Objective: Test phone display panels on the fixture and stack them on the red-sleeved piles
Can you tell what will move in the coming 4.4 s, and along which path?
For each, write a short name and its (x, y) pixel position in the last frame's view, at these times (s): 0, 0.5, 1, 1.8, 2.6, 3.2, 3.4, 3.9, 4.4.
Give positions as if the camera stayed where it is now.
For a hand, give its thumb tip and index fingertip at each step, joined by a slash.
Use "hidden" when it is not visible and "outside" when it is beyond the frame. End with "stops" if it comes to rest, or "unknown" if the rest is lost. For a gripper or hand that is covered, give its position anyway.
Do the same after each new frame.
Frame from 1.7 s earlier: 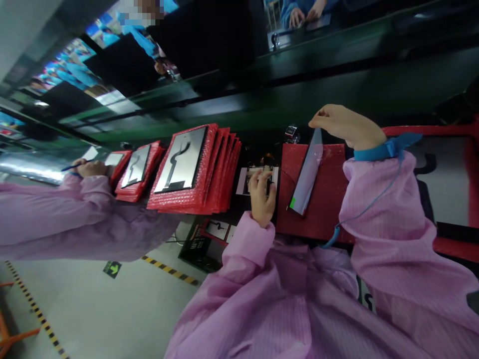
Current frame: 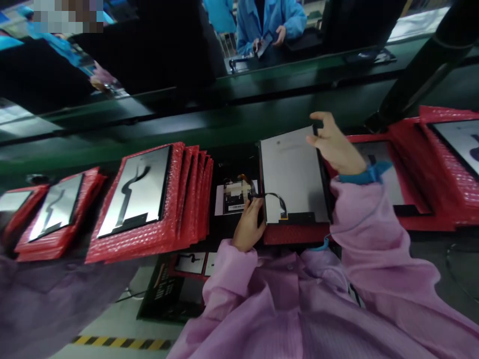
display panel with black flex cable: (293, 177) (290, 190) (293, 189) stops
left hand: (264, 217)/(264, 196) (261, 217)/(267, 197) (258, 187)/(268, 178) (263, 173)/(263, 176) (265, 183)/(263, 189) (265, 181)/(262, 188) (265, 183)/(264, 188) (266, 183)/(265, 188) (247, 177)/(234, 161)
right hand: (308, 139)/(309, 117) (301, 160)/(303, 148) (268, 180)/(271, 168) (267, 182)/(268, 178) (270, 186)/(271, 188) (267, 184)/(269, 188) (269, 186)/(270, 189) (268, 186)/(271, 189) (297, 156)/(294, 160)

